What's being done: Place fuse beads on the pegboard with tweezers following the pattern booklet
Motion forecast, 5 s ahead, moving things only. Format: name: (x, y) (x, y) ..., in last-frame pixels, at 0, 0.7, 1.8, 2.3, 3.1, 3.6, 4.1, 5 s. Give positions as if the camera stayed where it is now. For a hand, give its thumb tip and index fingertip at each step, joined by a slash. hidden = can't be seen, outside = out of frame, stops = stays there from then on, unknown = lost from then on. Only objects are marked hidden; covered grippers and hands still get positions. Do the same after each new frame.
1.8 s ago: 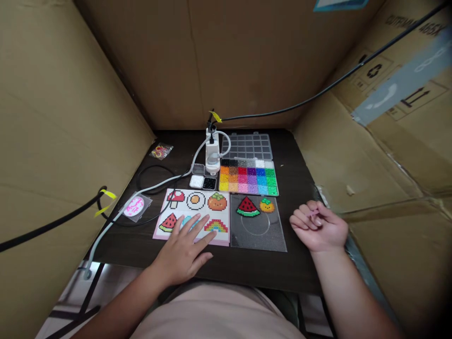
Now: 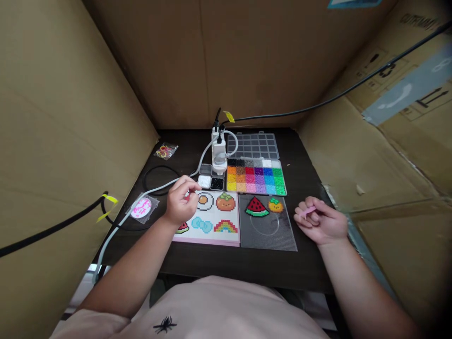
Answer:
pink tweezers: (309, 211) (294, 216) (297, 216) (295, 213) (298, 203) (303, 202) (304, 204) (307, 211)
left hand: (194, 193)/(201, 192) (189, 182)/(189, 180) (188, 176)/(168, 192) (180, 171)/(171, 193) (183, 171)/(175, 192) (195, 176)/(185, 196) (179, 184)/(177, 193) (173, 183)/(172, 192)
right hand: (314, 202)/(317, 210) (303, 206)/(298, 209) (303, 210)/(302, 211) (301, 208)/(297, 209) (305, 205)/(303, 201) (308, 204)/(308, 201) (308, 203)/(308, 203) (308, 207)/(308, 205)

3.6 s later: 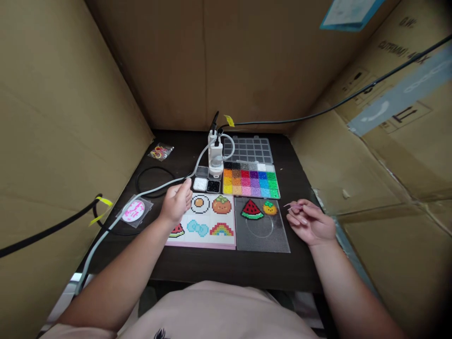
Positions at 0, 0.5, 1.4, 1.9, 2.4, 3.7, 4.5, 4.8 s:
pink tweezers: (297, 205) (297, 208) (300, 214) (298, 222) (301, 217) (298, 214) stops
left hand: (193, 179)/(182, 199) (176, 186)/(174, 195) (170, 185)/(169, 194) (171, 187)/(164, 200) (179, 180)/(166, 198) (183, 180)/(170, 196) (203, 195)/(194, 174) (202, 195)/(195, 176)
right hand: (301, 207)/(300, 204) (300, 206)/(301, 207) (301, 210)/(301, 208) (299, 215)/(298, 215) (299, 216)/(298, 216) (295, 212)/(293, 213) stops

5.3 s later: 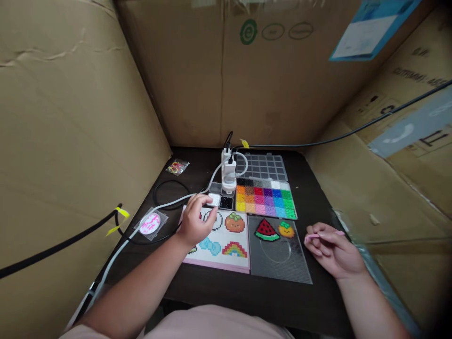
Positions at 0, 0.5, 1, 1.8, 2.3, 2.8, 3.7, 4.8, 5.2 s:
pink tweezers: (319, 235) (327, 230) (312, 238) (346, 220) (338, 218) (334, 210) (304, 199) (301, 199) (299, 199)
left hand: (215, 209)/(213, 204) (227, 228)/(226, 230) (226, 230)/(222, 231) (214, 225)/(208, 229) (215, 222)/(208, 228) stops
right hand: (317, 233)/(316, 232) (313, 226)/(313, 224) (300, 227)/(300, 229) (335, 213)/(339, 212) (328, 212)/(330, 211) (321, 202)/(323, 201) (296, 196)/(298, 194) (292, 196)/(289, 197) (290, 197)/(288, 198)

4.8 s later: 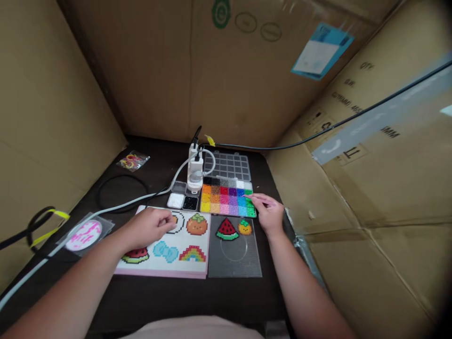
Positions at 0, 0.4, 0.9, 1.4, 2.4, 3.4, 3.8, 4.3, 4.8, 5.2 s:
pink tweezers: (260, 200) (259, 200) (259, 200) (260, 200) (263, 201) (267, 198) stops
left hand: (175, 224)/(169, 231) (175, 224)/(169, 231) (175, 224)/(168, 231) (174, 224)/(168, 231) (175, 226)/(169, 231) (162, 206)/(151, 221) (152, 207)/(125, 221) (153, 204)/(124, 216) (140, 192)/(118, 208) (97, 180)/(111, 212)
right hand: (253, 197)/(251, 197) (252, 198)/(249, 198) (253, 198)/(251, 197) (253, 198)/(250, 197) (254, 197)/(257, 197) (259, 195)/(264, 198) (262, 195)/(266, 196) (264, 193)/(268, 197) (263, 192)/(267, 197) (261, 197)/(265, 197)

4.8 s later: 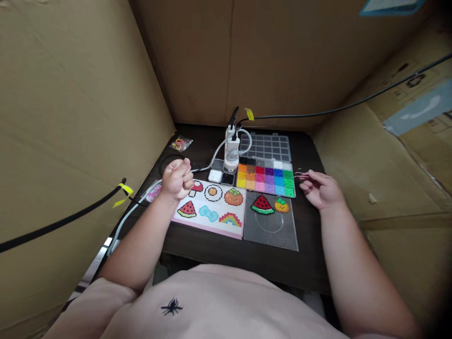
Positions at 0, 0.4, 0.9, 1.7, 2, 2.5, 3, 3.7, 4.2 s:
pink tweezers: (309, 175) (310, 177) (309, 178) (305, 183) stops
left hand: (192, 160)/(176, 173) (164, 150)/(171, 176) (159, 152)/(167, 176) (156, 152)/(167, 175) (153, 153)/(167, 175) (153, 153)/(166, 176) (149, 153)/(166, 175) (152, 152)/(167, 175) (169, 152)/(167, 175)
right hand: (305, 170)/(310, 175) (302, 175)/(307, 175) (304, 178)/(302, 169) (304, 188)/(295, 166) (304, 187)/(295, 163) stops

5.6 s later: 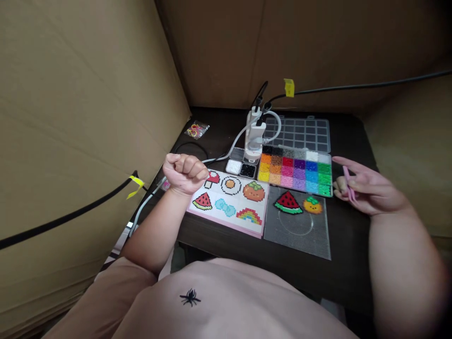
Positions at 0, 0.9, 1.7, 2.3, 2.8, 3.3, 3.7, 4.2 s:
left hand: (176, 147)/(178, 173) (175, 148)/(177, 175) (178, 150)/(178, 175) (180, 152)/(178, 174) stops

